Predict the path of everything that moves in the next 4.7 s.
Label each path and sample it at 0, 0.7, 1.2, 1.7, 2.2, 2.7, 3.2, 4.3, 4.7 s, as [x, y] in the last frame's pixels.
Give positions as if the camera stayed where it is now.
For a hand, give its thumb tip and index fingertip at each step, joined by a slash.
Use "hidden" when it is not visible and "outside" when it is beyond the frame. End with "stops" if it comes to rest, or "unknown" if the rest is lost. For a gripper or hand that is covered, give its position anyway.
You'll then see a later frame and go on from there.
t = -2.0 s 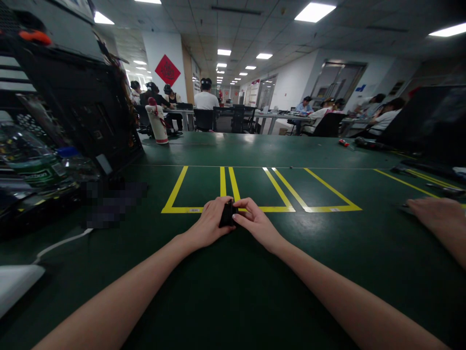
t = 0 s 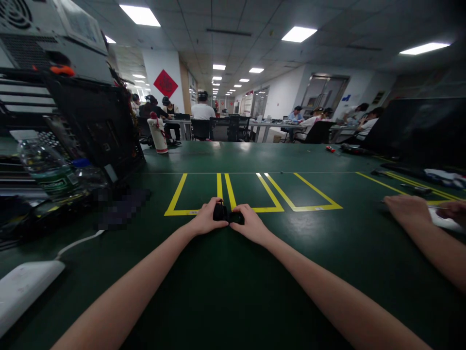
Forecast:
black computer mouse: [221, 212] outside [107, 327] [108, 302] [219, 216] stops
left hand: [227, 223]/[224, 200] outside/[123, 304] unknown
right hand: [233, 224]/[233, 213] outside/[127, 317] unknown

